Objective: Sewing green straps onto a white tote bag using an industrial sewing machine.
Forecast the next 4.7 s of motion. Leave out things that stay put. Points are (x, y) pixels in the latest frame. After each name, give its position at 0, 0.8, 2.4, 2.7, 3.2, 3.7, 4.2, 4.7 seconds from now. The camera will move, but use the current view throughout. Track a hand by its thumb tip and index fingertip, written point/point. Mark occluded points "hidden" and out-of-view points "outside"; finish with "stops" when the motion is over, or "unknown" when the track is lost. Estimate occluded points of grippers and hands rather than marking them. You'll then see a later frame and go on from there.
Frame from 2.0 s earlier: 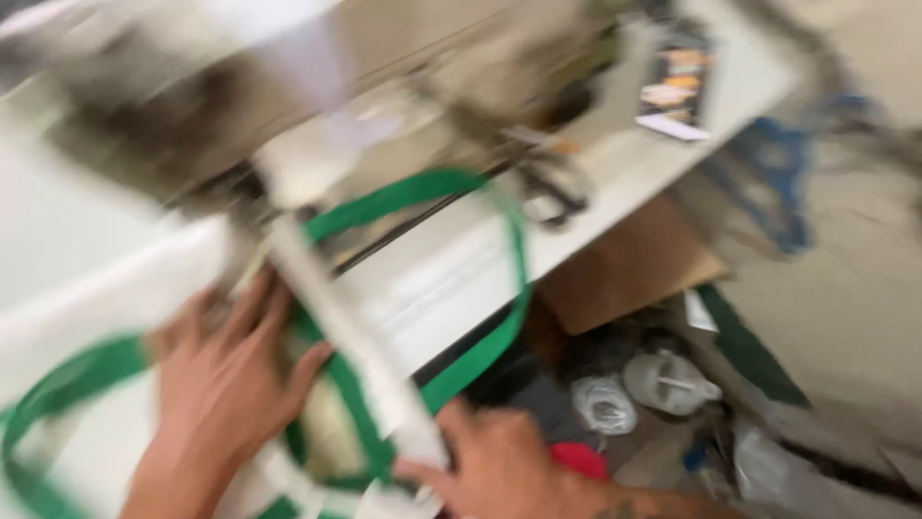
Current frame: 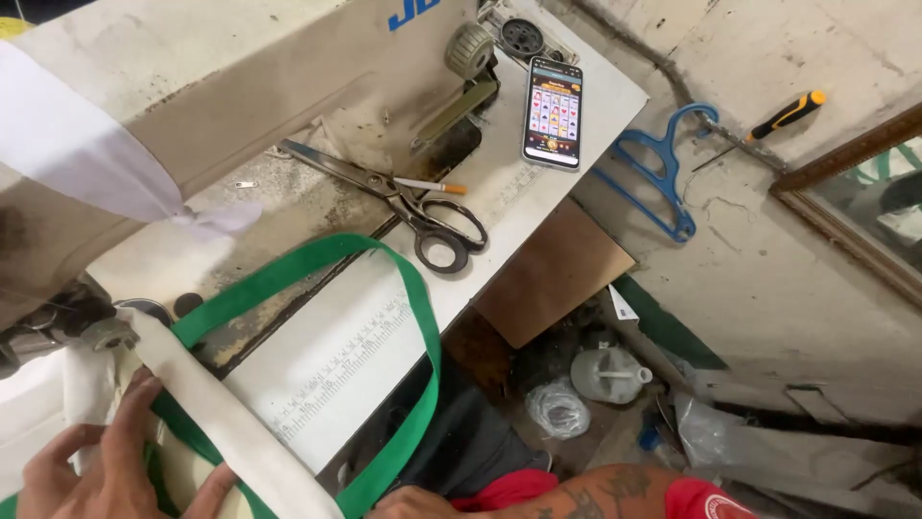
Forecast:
white tote bag with green straps: (108, 454) outside outside outside outside outside outside outside
left hand: (231, 467)/(151, 375) (207, 463)/(140, 399) (181, 445)/(124, 365) (186, 453)/(128, 369) (233, 497)/(171, 442) (265, 501)/(165, 436) (275, 490)/(178, 428) (274, 492)/(182, 427)
right hand: outside (213, 423)/(142, 379) (411, 150)/(440, 141) (389, 193)/(401, 159) outside/(351, 454) (343, 500)/(367, 461) (386, 486)/(396, 463) outside

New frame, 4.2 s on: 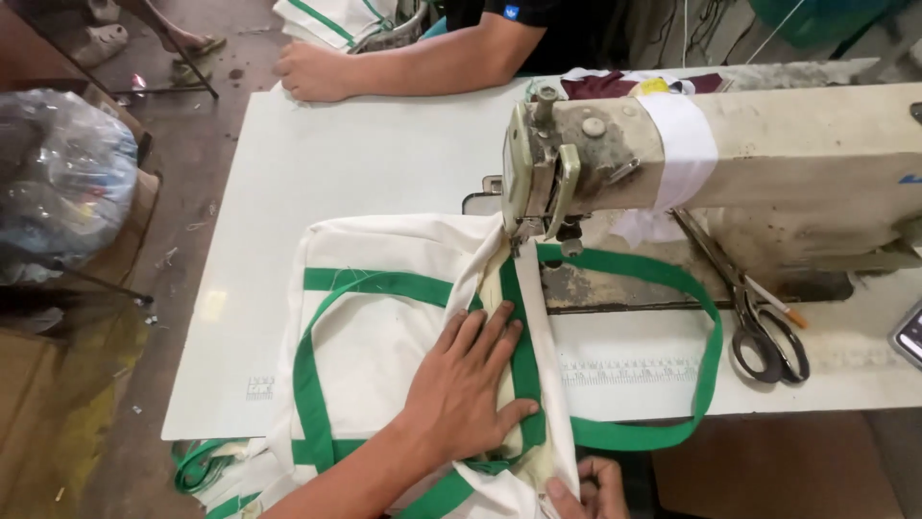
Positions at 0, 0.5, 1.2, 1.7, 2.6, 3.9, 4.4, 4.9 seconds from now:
white tote bag with green straps: (425, 368) (417, 366) (438, 322) (470, 300) (426, 341) (416, 319) (463, 297) (440, 300)
left hand: (542, 406)/(517, 322) (536, 407)/(516, 323) (515, 388)/(523, 332) (525, 400)/(523, 344) (530, 345)/(516, 296) (515, 319)/(509, 273) unknown
right hand: (551, 486)/(564, 479) (548, 494)/(571, 518) (525, 507)/(534, 504) (565, 507)/outside (526, 361)/(524, 296) (516, 335)/(521, 275) (513, 337)/(511, 288) (523, 337)/(518, 291)

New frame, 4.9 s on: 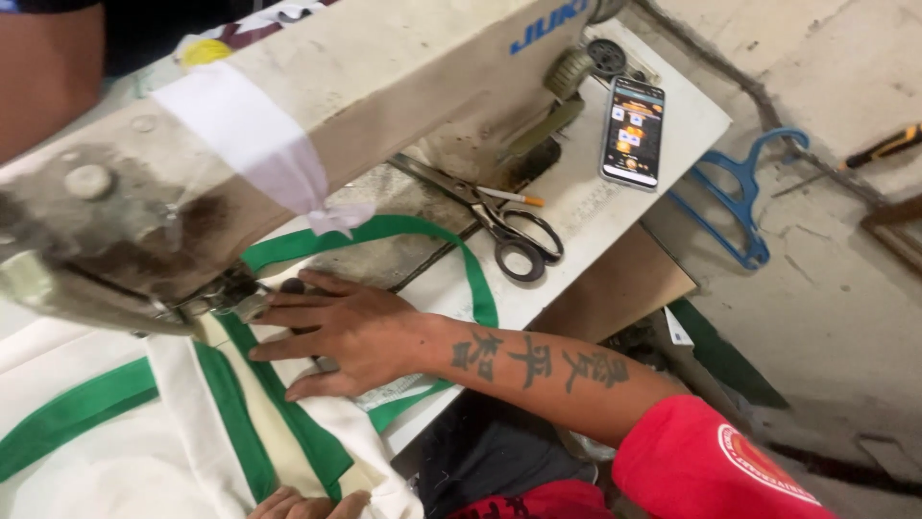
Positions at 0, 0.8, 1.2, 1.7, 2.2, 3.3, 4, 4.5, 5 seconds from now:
white tote bag with green straps: (158, 432) outside outside (144, 497) (141, 496) (140, 490) (137, 484) (133, 465) (164, 409)
left hand: (348, 515)/(365, 487) outside outside (311, 480)/(301, 503) (322, 518)/(327, 476) (323, 444)/(294, 391) (312, 442)/(273, 368) (290, 414)/(262, 346) (280, 423)/(257, 356)
right hand: (291, 395)/(251, 353) outside outside (393, 481)/(405, 504) (381, 493)/(406, 502) (312, 407)/(252, 359) (312, 419)/(266, 366) (307, 386)/(246, 345) (289, 388)/(259, 337)

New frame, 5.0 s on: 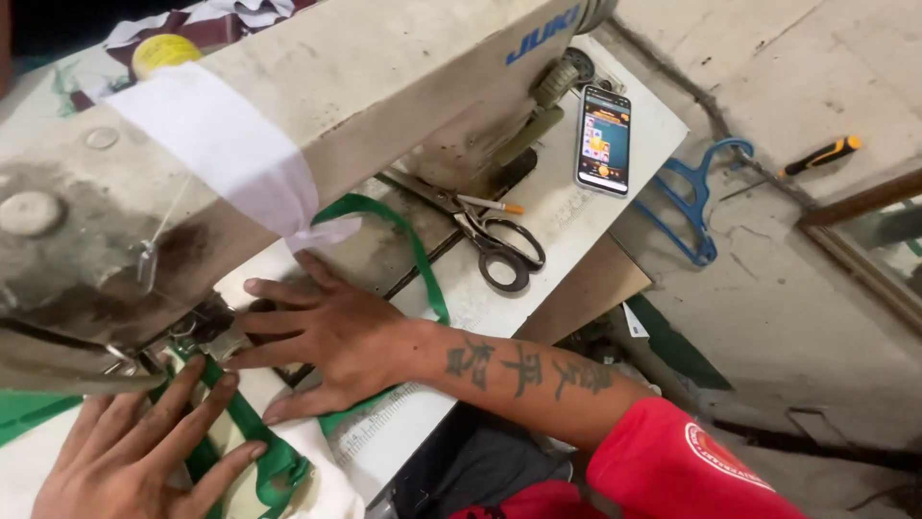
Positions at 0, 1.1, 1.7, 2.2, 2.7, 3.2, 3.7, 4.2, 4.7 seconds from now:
white tote bag with green straps: (122, 454) outside outside (69, 518) (71, 515) (195, 425) (191, 430) (200, 428) (207, 428)
left hand: (258, 455)/(229, 383) (258, 445)/(237, 387) (248, 454)/(238, 384) (249, 453)/(241, 382) (253, 451)/(240, 383) (241, 433)/(228, 387) (241, 442)/(226, 390) (249, 439)/(232, 380) (241, 447)/(229, 392)
right hand: (271, 417)/(233, 363) (273, 423)/(221, 372) (290, 408)/(235, 360) (289, 407)/(237, 360) (289, 408)/(237, 359) (286, 427)/(238, 371) stops

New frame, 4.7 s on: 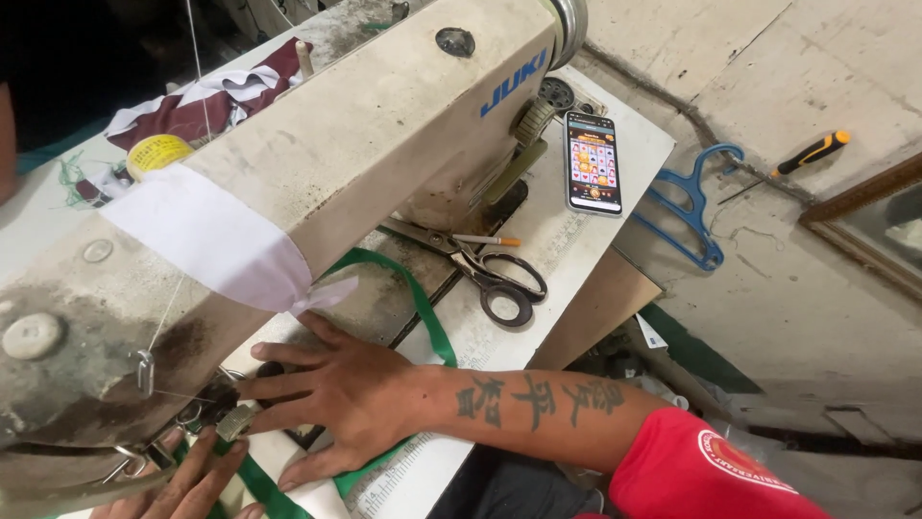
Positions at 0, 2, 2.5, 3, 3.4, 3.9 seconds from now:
white tote bag with green straps: (216, 487) outside outside outside outside outside
left hand: (254, 501)/(238, 446) outside outside outside outside/(313, 518) outside/(321, 515)
right hand: (291, 477)/(247, 427) outside unknown

